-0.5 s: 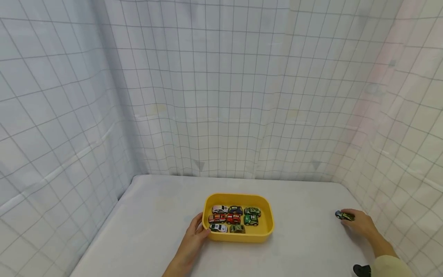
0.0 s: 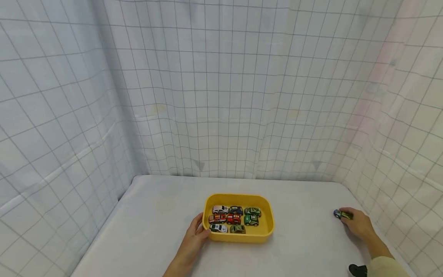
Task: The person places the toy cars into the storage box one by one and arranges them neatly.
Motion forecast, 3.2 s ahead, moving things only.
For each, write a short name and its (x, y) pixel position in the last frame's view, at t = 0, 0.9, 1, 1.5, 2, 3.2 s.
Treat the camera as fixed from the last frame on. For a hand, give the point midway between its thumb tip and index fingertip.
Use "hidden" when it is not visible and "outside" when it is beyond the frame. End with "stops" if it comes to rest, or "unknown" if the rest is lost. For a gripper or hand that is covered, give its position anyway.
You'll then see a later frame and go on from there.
blue and green toy car: (343, 215) (323, 203) (320, 203) (305, 202) (283, 204) hidden
right hand: (335, 214) (311, 204) (309, 204) (294, 202) (273, 204) unknown

